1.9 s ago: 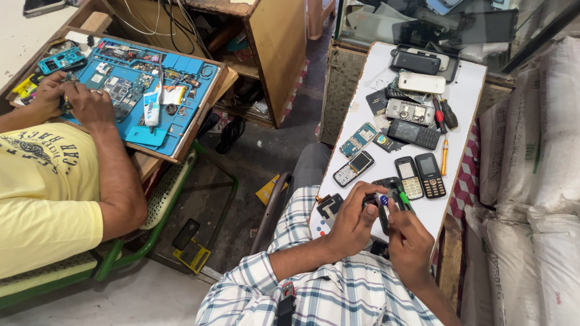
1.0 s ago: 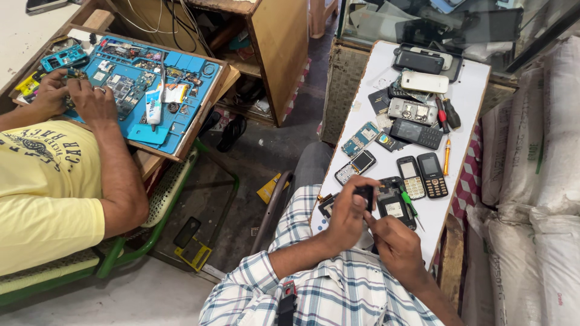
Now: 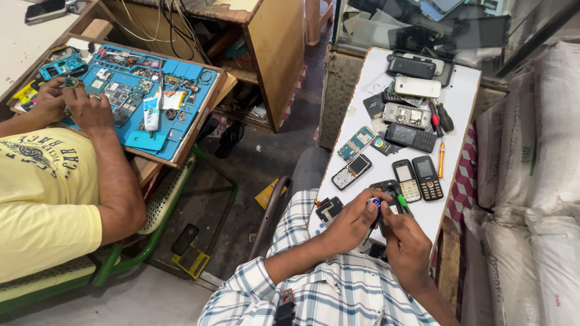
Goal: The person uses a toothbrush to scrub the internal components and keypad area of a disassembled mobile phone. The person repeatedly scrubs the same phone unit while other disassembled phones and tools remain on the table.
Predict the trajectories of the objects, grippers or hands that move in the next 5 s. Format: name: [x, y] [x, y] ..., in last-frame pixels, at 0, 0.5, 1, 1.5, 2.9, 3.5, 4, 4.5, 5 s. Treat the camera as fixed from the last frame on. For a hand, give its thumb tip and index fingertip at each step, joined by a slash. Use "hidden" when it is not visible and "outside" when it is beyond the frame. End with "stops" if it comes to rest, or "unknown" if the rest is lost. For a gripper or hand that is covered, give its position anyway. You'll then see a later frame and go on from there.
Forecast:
toothbrush with blue and white head: [382, 209] [394, 207] [378, 223] [390, 216] [384, 223] [383, 223] [401, 209] [371, 229] [391, 222]
black phone front housing with keypad: [372, 206] [371, 206] [374, 208] [375, 216] [376, 209] [373, 207] [374, 207] [372, 193] [367, 186]
left hand: [375, 204]/[387, 199] [372, 216]/[382, 189] [365, 222]/[383, 185] [366, 226]/[387, 192] [370, 221]/[387, 194] [369, 219]/[384, 192] [370, 216]/[382, 187] [367, 203]/[377, 174] [367, 193]/[374, 173]
right hand: [391, 226]/[383, 203] [395, 222]/[393, 208] [388, 230]/[379, 215] [393, 225]/[386, 212] [392, 227]/[388, 216] [391, 230]/[386, 216] [400, 224]/[396, 207] [380, 237]/[370, 222] [392, 229]/[387, 213]

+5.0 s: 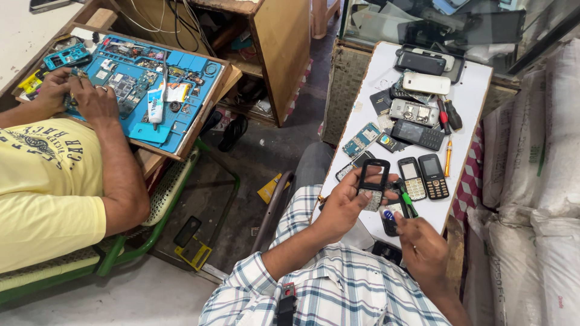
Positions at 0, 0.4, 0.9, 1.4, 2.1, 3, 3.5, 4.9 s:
toothbrush with blue and white head: [396, 221] [378, 225] [387, 209] [386, 208] [367, 222] [390, 193] [391, 204] [406, 204]
black phone front housing with keypad: [372, 184] [363, 172] [385, 193] [385, 194] [354, 168] [375, 190] [373, 198] [376, 202]
left hand: [373, 191]/[381, 171] [363, 179]/[369, 159] [381, 204]/[396, 177] [385, 206]/[396, 180] [355, 171]/[359, 151] [360, 181]/[382, 176] [362, 186]/[382, 184] [374, 203]/[381, 182]
right hand: [396, 228]/[393, 211] [385, 234]/[378, 222] [392, 223]/[387, 202] [390, 225]/[385, 202] [382, 238]/[366, 217] [391, 207]/[385, 189] [397, 210]/[383, 190] [410, 217]/[401, 194]

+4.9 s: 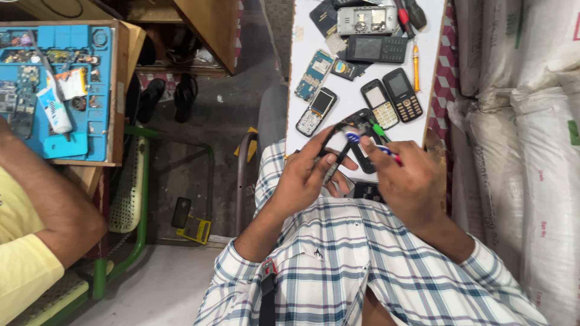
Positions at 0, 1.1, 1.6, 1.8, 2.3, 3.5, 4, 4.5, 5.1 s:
toothbrush with blue and white head: [371, 146] [356, 144] [371, 146] [363, 163] [362, 161] [371, 163] [379, 146] [384, 143] [382, 142]
black phone front housing with keypad: [337, 152] [342, 150] [348, 159] [349, 162] [346, 161] [350, 158] [353, 153] [353, 156] [345, 149]
left hand: [334, 156]/[338, 126] [344, 165]/[341, 128] [349, 171]/[353, 137] [352, 173]/[359, 141] [352, 171]/[357, 136] [356, 165]/[360, 132] [354, 168]/[357, 132] [356, 167]/[355, 130] [349, 158]/[345, 123]
right hand: [380, 157]/[360, 137] [367, 158]/[356, 135] [374, 158]/[368, 155] [377, 167]/[362, 154] [378, 166]/[366, 157] [380, 168]/[381, 169] [380, 158]/[379, 155] [382, 156]/[383, 131] [374, 158]/[377, 128]

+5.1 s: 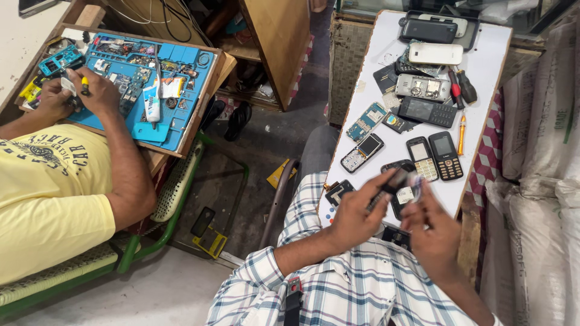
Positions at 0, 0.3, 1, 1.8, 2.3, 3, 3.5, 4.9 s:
toothbrush with blue and white head: [419, 192] [422, 179] [391, 201] [405, 199] [391, 205] [422, 192] [395, 203] [416, 195]
left hand: [388, 198]/[391, 167] [393, 206]/[395, 176] [379, 195]/[381, 165] [382, 198]/[384, 169] [381, 197]/[385, 167] [385, 202]/[392, 172] [385, 203]/[391, 174] [388, 204]/[396, 179]
right hand: [409, 206]/[417, 179] [412, 197]/[422, 171] [394, 212]/[397, 193] [404, 209]/[408, 190] [393, 215]/[395, 196] [412, 205]/[420, 185] [397, 211]/[399, 200] [409, 207]/[414, 209]

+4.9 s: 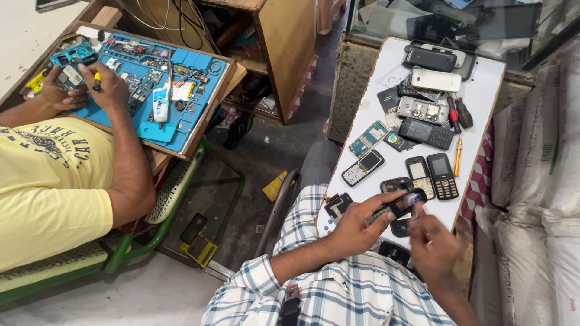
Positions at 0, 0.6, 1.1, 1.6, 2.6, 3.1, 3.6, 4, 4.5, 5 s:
toothbrush with blue and white head: [418, 208] [415, 210] [408, 214] [421, 209] [451, 210] [397, 225] [435, 211] [427, 212] [425, 219] [401, 223]
right hand: [410, 220]/[415, 222] [408, 220]/[413, 220] [407, 223]/[411, 221] [413, 219]/[416, 223] [432, 220]/[439, 207] [403, 233]/[407, 243] [423, 222]/[427, 221] [419, 223]/[425, 208] [419, 227]/[422, 217] [402, 230]/[404, 224]

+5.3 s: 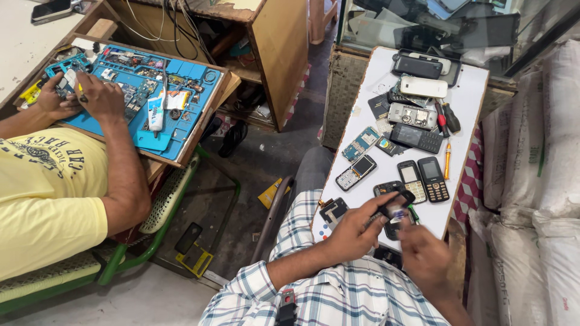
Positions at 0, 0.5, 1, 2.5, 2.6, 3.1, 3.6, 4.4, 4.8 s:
toothbrush with blue and white head: [403, 222] [416, 216] [418, 219] [422, 215] [427, 209] [409, 213] [415, 215] [401, 213] [434, 201]
black phone front housing with keypad: [390, 209] [392, 217] [389, 210] [385, 214] [385, 209] [387, 211] [386, 207] [377, 211] [374, 209]
left hand: [385, 221]/[395, 191] [386, 226]/[399, 198] [386, 221]/[395, 192] [382, 221]/[390, 199] [383, 219]/[390, 197] [385, 221]/[393, 199] [385, 216]/[396, 193] [378, 218]/[386, 201] [369, 212]/[377, 198]
right hand: [405, 228]/[408, 227] [407, 226]/[408, 223] [410, 227]/[416, 212] [411, 221]/[412, 215] [415, 220]/[418, 215] [406, 227]/[408, 229] [408, 223]/[412, 222] [403, 219]/[403, 218] [422, 208]/[424, 194]

